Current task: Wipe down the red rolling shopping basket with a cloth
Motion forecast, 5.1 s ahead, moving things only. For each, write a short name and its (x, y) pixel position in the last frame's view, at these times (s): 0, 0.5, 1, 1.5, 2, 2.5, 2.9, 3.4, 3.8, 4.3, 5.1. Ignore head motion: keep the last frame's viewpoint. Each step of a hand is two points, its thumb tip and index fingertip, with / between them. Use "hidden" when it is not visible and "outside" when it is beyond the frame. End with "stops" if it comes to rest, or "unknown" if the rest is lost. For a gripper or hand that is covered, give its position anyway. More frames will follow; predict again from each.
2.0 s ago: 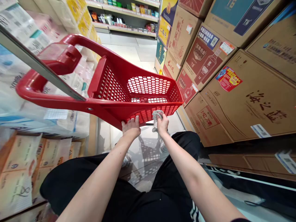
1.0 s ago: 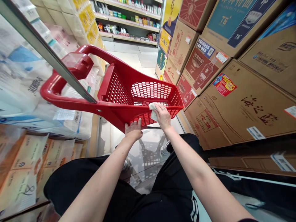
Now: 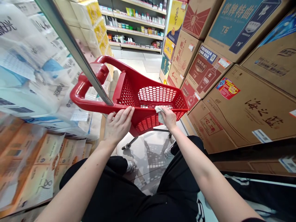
red rolling shopping basket: (140, 102) (141, 100) (142, 100) (142, 100) (140, 100) (144, 98) (149, 95) stops
light grey cloth: (160, 113) (145, 112) (164, 112) (146, 111) (147, 114) (154, 111) (152, 112) (152, 109) (148, 117) (157, 116) (152, 113)
left hand: (129, 122)/(135, 109) (131, 113)/(136, 105) (121, 114)/(121, 104) (117, 109)/(113, 100) (110, 108)/(106, 100) (127, 102)/(121, 93) (138, 106)/(127, 89) (138, 107)/(129, 91) (141, 109)/(132, 91) (138, 110)/(130, 92) (135, 112)/(134, 95)
right hand: (161, 111)/(159, 107) (148, 111)/(144, 104) (166, 111)/(163, 109) (150, 113)/(147, 106) (151, 112)/(145, 106) (156, 108)/(151, 104) (151, 112)/(149, 108) (151, 112)/(148, 108) (151, 113)/(148, 107) (161, 112)/(158, 108) (155, 108)/(151, 102)

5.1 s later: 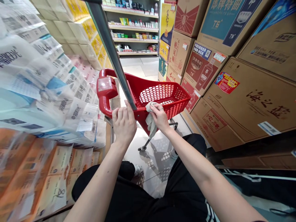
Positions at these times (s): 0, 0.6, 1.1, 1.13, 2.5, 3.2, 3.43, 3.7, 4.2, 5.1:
red rolling shopping basket: (145, 99) (144, 99) (145, 97) (145, 97) (151, 100) (147, 100) (146, 99) (144, 100) (144, 99) (144, 97)
light grey cloth: (150, 117) (152, 121) (148, 119) (149, 120) (154, 115) (149, 113) (144, 118) (145, 116) (138, 116) (133, 111)
left hand: (133, 118)/(129, 102) (135, 117)/(132, 101) (139, 116)/(135, 100) (139, 116)/(135, 100) (140, 121)/(140, 105) (136, 120)/(138, 109) (131, 117)/(134, 110) (125, 115)/(127, 115) (127, 116)/(129, 118) (124, 114)/(122, 107)
right hand: (152, 111)/(148, 106) (149, 125)/(150, 118) (146, 119)/(150, 113) (147, 120)/(151, 114) (152, 111)/(150, 105) (147, 110)/(142, 108) (143, 107)/(137, 108) (143, 113)/(138, 110) (146, 103)/(136, 99) (134, 103)/(134, 105)

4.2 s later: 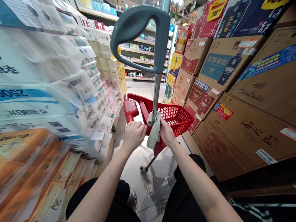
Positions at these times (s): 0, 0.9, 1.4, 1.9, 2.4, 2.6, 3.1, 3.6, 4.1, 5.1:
red rolling shopping basket: (160, 117) (160, 116) (159, 115) (160, 121) (164, 118) (163, 117) (165, 118) (169, 121) (171, 120) (159, 115)
light grey cloth: (154, 129) (149, 125) (150, 124) (150, 108) (151, 108) (153, 117) (157, 129) (162, 132) (166, 133) (162, 130)
left hand: (146, 129)/(146, 130) (144, 126)/(143, 121) (144, 124)/(143, 128) (142, 124)/(143, 122) (141, 124)/(142, 120) (143, 124)/(143, 120) (145, 125)/(146, 122) (150, 130)/(151, 127) (155, 132)/(157, 130) (156, 127)/(150, 134)
right hand: (162, 120)/(154, 117) (152, 119)/(151, 121) (154, 120)/(152, 120) (157, 100)/(156, 98) (156, 102)/(158, 101) (154, 114)/(156, 112) (160, 128)/(159, 125) (163, 131)/(162, 129) (170, 128)/(166, 129) (164, 124)/(162, 125)

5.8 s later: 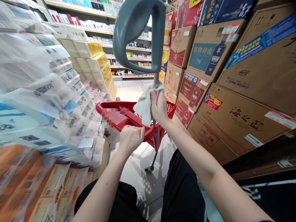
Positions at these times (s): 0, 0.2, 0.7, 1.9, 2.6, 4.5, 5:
red rolling shopping basket: (138, 118) (136, 119) (140, 115) (138, 113) (133, 114) (129, 119) (128, 121)
light grey cloth: (146, 105) (145, 111) (153, 129) (156, 122) (153, 122) hidden hidden
left hand: (143, 129)/(139, 137) (143, 130)/(139, 137) (144, 127)/(140, 135) (148, 124)/(145, 131) (145, 123)/(142, 123) (142, 130)/(140, 134) (141, 132)/(140, 135)
right hand: (152, 93)/(152, 92) (151, 101)/(152, 98) (154, 125)/(152, 124) (159, 125)/(157, 121) (152, 129)/(148, 125) unknown

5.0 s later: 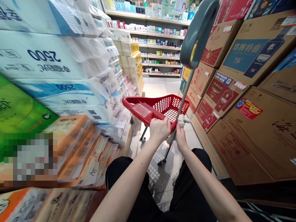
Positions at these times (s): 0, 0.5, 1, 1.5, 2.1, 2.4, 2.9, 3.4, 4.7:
red rolling shopping basket: (160, 109) (159, 109) (162, 111) (159, 111) (156, 116) (152, 117) (153, 118) (154, 118) (156, 114)
light grey cloth: hidden (182, 119) (180, 125) (180, 124) (180, 123) (181, 119) (178, 121) (178, 132) (160, 120)
left hand: (170, 121)/(167, 124) (172, 124)/(171, 124) (154, 114)/(155, 113) (158, 116)/(158, 116) (151, 119)/(151, 114) (149, 120)/(147, 116) (150, 124)/(146, 120) (145, 123)/(144, 119) (141, 119)/(136, 126)

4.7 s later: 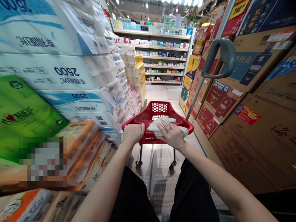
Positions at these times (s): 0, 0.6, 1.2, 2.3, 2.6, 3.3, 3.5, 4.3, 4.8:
red rolling shopping basket: (158, 120) (158, 118) (158, 117) (158, 116) (159, 116) (159, 120) (156, 121) (150, 124) (152, 122)
light grey cloth: (162, 125) (162, 123) (162, 125) (166, 129) (164, 130) (171, 131) (168, 132) (164, 138) (166, 137)
left hand: (145, 124)/(140, 131) (150, 124)/(146, 130) (153, 124)/(148, 130) (153, 125)/(148, 131) (153, 125)/(148, 131) (150, 126)/(146, 132) (148, 127)/(145, 134) (143, 133)/(140, 140) (146, 133)/(142, 140)
right hand: (159, 138)/(158, 125) (163, 133)/(159, 124) (162, 129)/(158, 123) (160, 119)/(162, 122) (159, 120)/(161, 124) (170, 121)/(173, 124) (165, 125)/(169, 124) (154, 126)/(158, 130) (154, 125)/(159, 131)

